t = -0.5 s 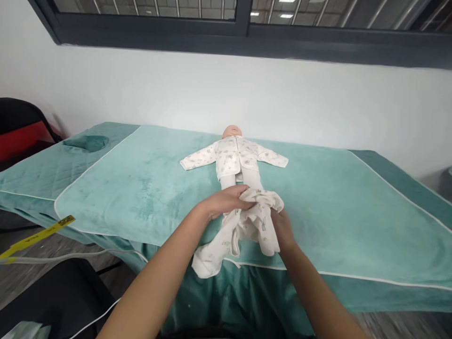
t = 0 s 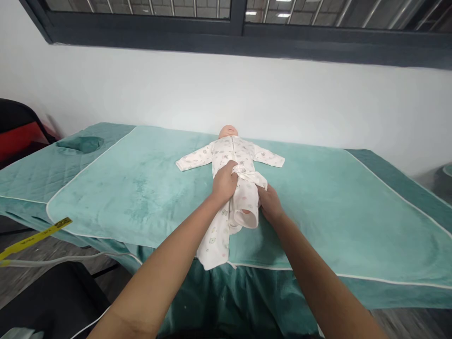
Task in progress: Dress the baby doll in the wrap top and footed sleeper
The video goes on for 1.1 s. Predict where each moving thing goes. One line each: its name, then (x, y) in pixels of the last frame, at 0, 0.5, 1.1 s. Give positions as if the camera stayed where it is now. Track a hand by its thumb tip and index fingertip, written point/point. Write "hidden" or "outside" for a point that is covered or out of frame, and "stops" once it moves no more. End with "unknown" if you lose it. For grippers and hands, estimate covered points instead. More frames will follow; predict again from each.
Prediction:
left hand: (235, 175)/(241, 168) (240, 176)/(236, 176) (238, 174)/(234, 175)
right hand: (255, 186)/(250, 179) (256, 178)/(253, 177) (252, 179)/(249, 168)

